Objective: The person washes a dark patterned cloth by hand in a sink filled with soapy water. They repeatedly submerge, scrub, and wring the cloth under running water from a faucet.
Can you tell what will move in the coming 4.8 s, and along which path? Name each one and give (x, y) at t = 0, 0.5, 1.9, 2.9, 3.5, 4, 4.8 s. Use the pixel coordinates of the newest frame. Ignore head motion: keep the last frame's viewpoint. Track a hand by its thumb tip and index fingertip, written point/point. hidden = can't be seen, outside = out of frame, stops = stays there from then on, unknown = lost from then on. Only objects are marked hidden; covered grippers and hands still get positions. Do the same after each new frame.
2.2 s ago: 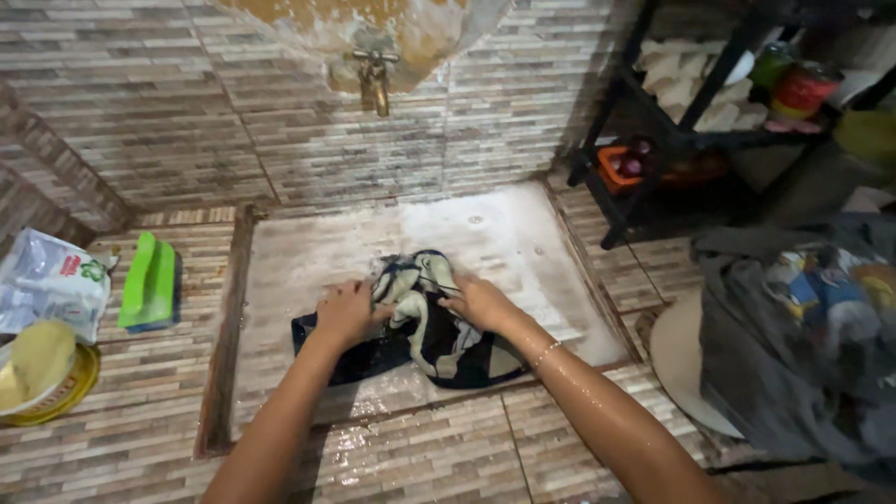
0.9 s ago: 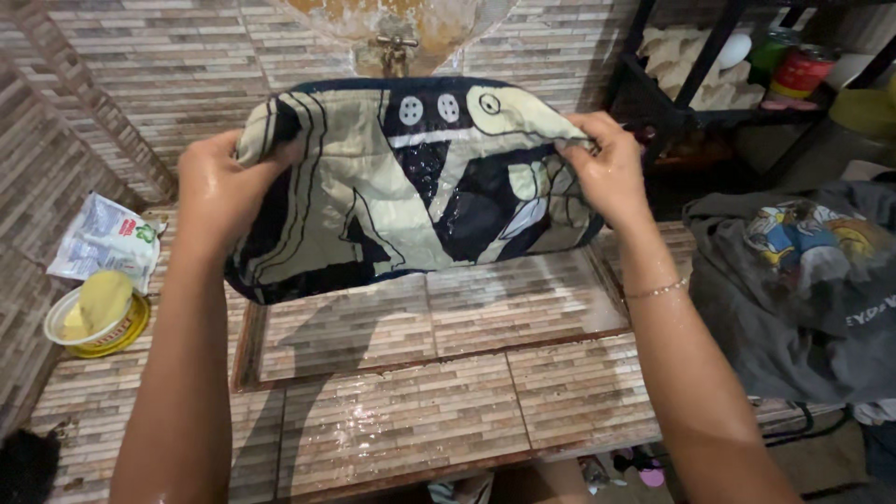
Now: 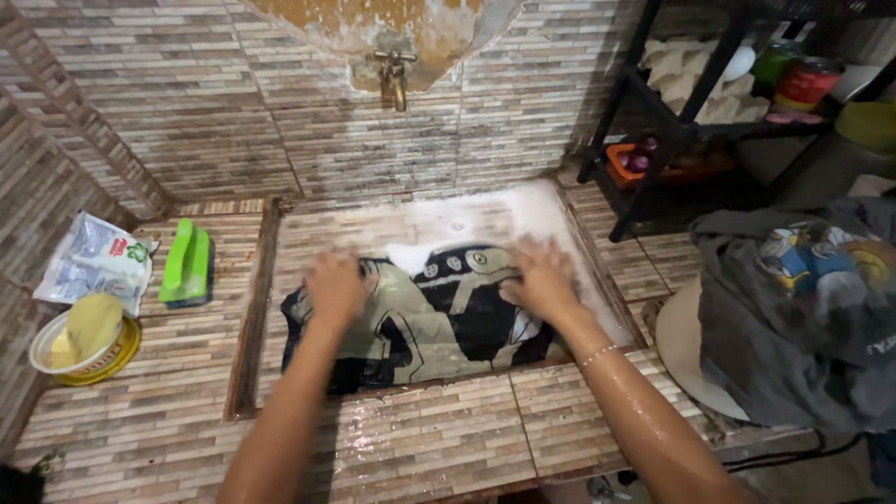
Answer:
dark patterned cloth: (420, 319) (430, 306) (427, 309) (418, 304) (419, 288) (419, 288) (413, 299)
left hand: (380, 281)/(349, 241) (404, 276)/(387, 243) (399, 266)/(374, 236) (402, 264)/(391, 237) (394, 222)/(388, 206) (428, 242)/(416, 218) (397, 253)/(389, 224)
right hand: (503, 290)/(511, 247) (477, 299)/(486, 244) (465, 276)/(482, 235) (358, 69)/(370, 41) (382, 52)/(406, 49) (406, 216)/(410, 195) (416, 267)/(425, 237)

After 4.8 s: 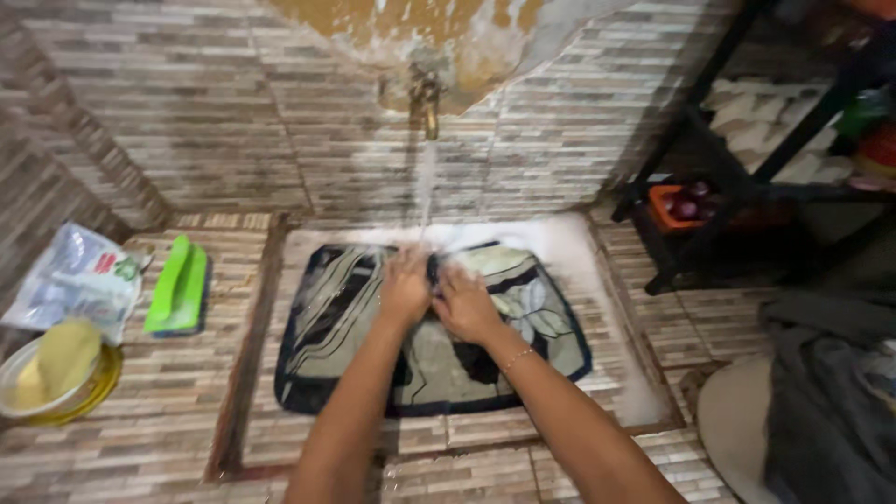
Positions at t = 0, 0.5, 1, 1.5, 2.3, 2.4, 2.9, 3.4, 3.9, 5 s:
dark patterned cloth: (434, 333) (443, 329) (442, 330) (427, 325) (442, 349) (441, 351) (455, 236) (454, 282) (452, 318) (454, 318)
left hand: (420, 280)/(415, 248) (417, 283)/(412, 252) (427, 288)/(429, 266) (403, 279)/(383, 250) (364, 320)/(358, 295) (348, 318)/(340, 298) (330, 191)/(325, 194) (353, 296)/(361, 288) (422, 300)/(407, 289) (402, 383)/(367, 309)
right hand: (440, 297)/(452, 264) (465, 283)/(470, 258) (441, 283)/(434, 255) (465, 269)/(468, 240) (521, 283)/(508, 262) (525, 283)/(515, 269) (596, 196)/(581, 173) (578, 309)/(563, 295) (509, 292)/(511, 282) (497, 254)/(514, 209)

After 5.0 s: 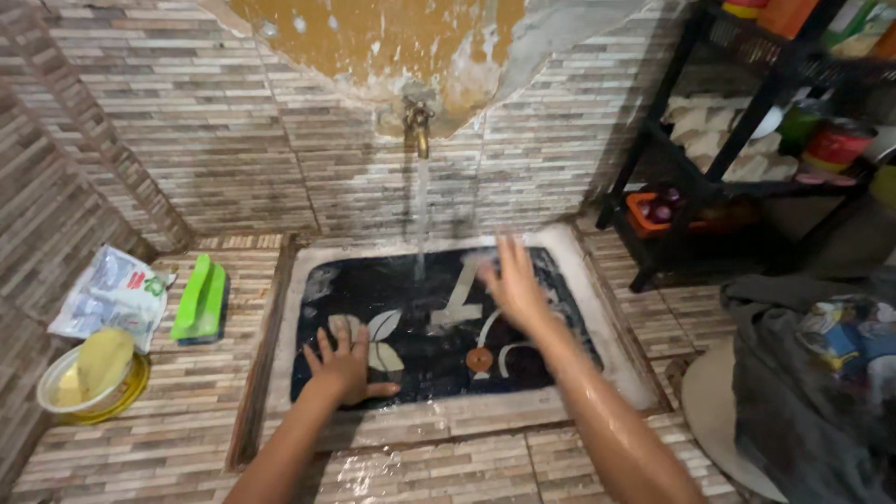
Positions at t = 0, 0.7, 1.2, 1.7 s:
left hand: (397, 395)/(362, 327) (399, 400)/(366, 328) (404, 334)/(374, 314) (377, 340)/(343, 301)
right hand: (479, 267)/(492, 226) (420, 128)/(429, 114) (423, 269)/(420, 245) (502, 332)/(510, 285)

